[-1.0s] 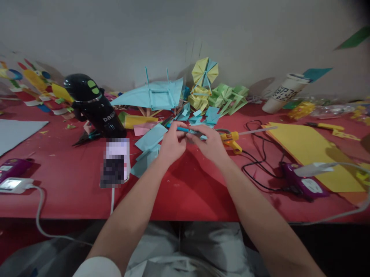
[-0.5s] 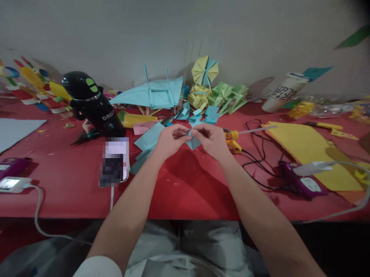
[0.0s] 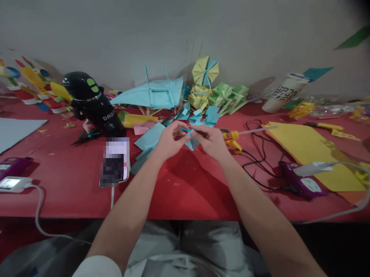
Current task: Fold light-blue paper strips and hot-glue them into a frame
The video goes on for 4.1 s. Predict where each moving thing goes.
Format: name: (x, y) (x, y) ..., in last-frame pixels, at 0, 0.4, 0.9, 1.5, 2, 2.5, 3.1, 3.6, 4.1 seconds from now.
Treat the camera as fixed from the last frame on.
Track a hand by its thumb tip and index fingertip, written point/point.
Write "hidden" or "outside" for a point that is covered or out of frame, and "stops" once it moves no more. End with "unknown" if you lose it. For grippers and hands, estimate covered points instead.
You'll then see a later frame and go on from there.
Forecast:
yellow hot glue gun: (231, 137) (231, 137) (231, 137) (231, 137) (227, 138) (229, 129) (218, 133) stops
left hand: (190, 137)/(188, 131) (196, 145)/(193, 133) (194, 147)/(195, 129) (189, 144)/(188, 131) (190, 144)/(186, 131) (189, 145)/(187, 133) (191, 147)/(190, 134) stops
right hand: (191, 132)/(187, 129) (194, 130)/(193, 130) (193, 130)/(195, 126) (196, 140)/(197, 144) (224, 149)/(235, 143) (220, 136)/(222, 132) (211, 140)/(210, 137) stops

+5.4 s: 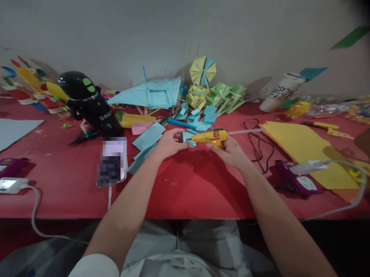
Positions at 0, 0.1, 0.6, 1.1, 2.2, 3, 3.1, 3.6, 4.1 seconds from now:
small light-blue paper frame: (188, 138) (189, 139) (187, 137) (184, 136) (179, 135) (180, 132) (181, 132) (187, 136) (186, 135)
yellow hot glue gun: (213, 136) (214, 137) (223, 138) (227, 139) stops
folded light-blue paper strip: (195, 112) (195, 112) (195, 112) (195, 112) (194, 106) (197, 129) (198, 129) (198, 127) (192, 132)
left hand: (189, 145)/(187, 134) (189, 145)/(187, 133) (187, 143)/(183, 132) (184, 142)/(181, 130) (181, 141)/(178, 129) (181, 139)/(177, 127) (182, 139)/(178, 127) (188, 143)/(186, 130) (188, 144)/(188, 131)
right hand: (207, 143)/(208, 139) (208, 144)/(209, 139) (217, 146)/(218, 141) (233, 155)/(243, 157) (192, 106)/(193, 102) (193, 126)/(193, 113) (192, 127)/(193, 116) (197, 127)/(192, 119) (192, 131)/(185, 126)

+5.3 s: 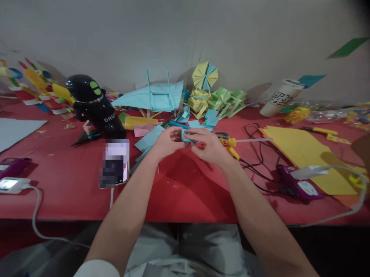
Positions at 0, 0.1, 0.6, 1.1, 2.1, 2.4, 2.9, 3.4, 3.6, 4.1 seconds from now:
left hand: (189, 144)/(186, 132) (189, 144)/(185, 132) (187, 142)/(182, 127) (180, 141)/(182, 129) (189, 138)/(188, 133) (185, 139)/(186, 133) (181, 143)/(188, 136) (184, 141)/(190, 135) (185, 140)/(190, 134) (190, 141)/(189, 130)
right hand: (193, 144)/(181, 138) (193, 144)/(181, 138) (192, 146)/(180, 138) (190, 138)/(190, 134) (190, 137)/(190, 137) (188, 139)/(189, 138) (188, 142)/(188, 143) (191, 140)/(189, 142) (190, 139)/(187, 139) (189, 136)/(192, 125)

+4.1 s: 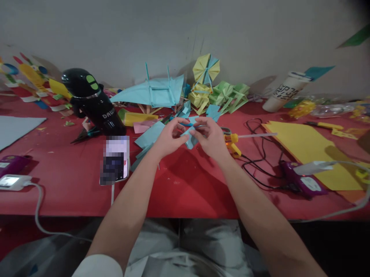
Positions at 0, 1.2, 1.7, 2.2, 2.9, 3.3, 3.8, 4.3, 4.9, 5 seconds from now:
yellow hot glue gun: (231, 139) (231, 139) (225, 139) (220, 129) (214, 131) (213, 132) (215, 134) (215, 135) (224, 140) (224, 140)
left hand: (190, 137)/(190, 126) (188, 142)/(188, 128) (189, 143)/(187, 130) (189, 144)/(187, 130) (191, 143)/(188, 130) (191, 144)/(188, 130) (190, 144)/(189, 130) (190, 145)/(190, 131) (186, 139)/(182, 127) (186, 139)/(182, 126)
right hand: (190, 131)/(193, 121) (201, 152)/(204, 156) (221, 150)/(225, 146) (211, 137)/(209, 135) (207, 138)/(208, 139) (207, 140)/(205, 139) (209, 142)/(207, 140) (209, 143)/(208, 141) (218, 148)/(217, 144) (218, 149)/(217, 144)

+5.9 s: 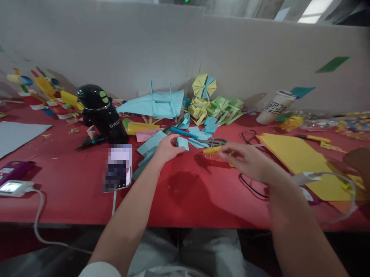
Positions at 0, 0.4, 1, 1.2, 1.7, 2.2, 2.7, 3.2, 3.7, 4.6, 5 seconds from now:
small light-blue paper frame: (183, 143) (182, 143) (183, 143) (183, 144) (185, 144) (190, 144) (191, 144) (188, 145) (186, 145) (187, 148) (187, 149)
folded light-blue paper strip: (210, 127) (210, 127) (196, 125) (195, 129) (199, 140) (199, 144) (196, 145) (191, 144) hidden hidden hidden
left hand: (185, 149)/(181, 137) (184, 150)/(181, 138) (185, 149)/(183, 140) (185, 149)/(182, 138) (187, 150)/(185, 137) (190, 152)/(191, 137) (192, 154)/(193, 137) (191, 155)/(191, 135) (180, 149)/(190, 136) (180, 148)/(186, 147) (177, 148)/(185, 148)

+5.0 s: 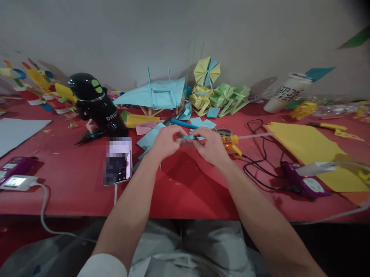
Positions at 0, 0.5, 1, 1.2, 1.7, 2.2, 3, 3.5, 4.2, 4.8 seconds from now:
small light-blue paper frame: (187, 140) (188, 138) (195, 136) (197, 138) (192, 135) (193, 137) (191, 140) (194, 141) (193, 140) (192, 139)
yellow hot glue gun: (229, 140) (229, 140) (229, 140) (229, 140) (229, 140) (229, 140) (228, 134) (221, 136) (220, 137) (220, 139)
left hand: (177, 140)/(185, 139) (180, 139)/(187, 137) (196, 142)/(197, 122) (197, 147)/(202, 126) (193, 144)/(197, 129) (195, 146)/(194, 131) stops
right hand: (193, 140)/(189, 141) (190, 138)/(189, 137) (192, 133)/(194, 128) (192, 134)/(195, 128) (194, 133)/(201, 122) (226, 173)/(234, 178) (219, 142)/(218, 137) (213, 144)/(213, 139) (213, 144)/(213, 140) (213, 147)/(215, 143)

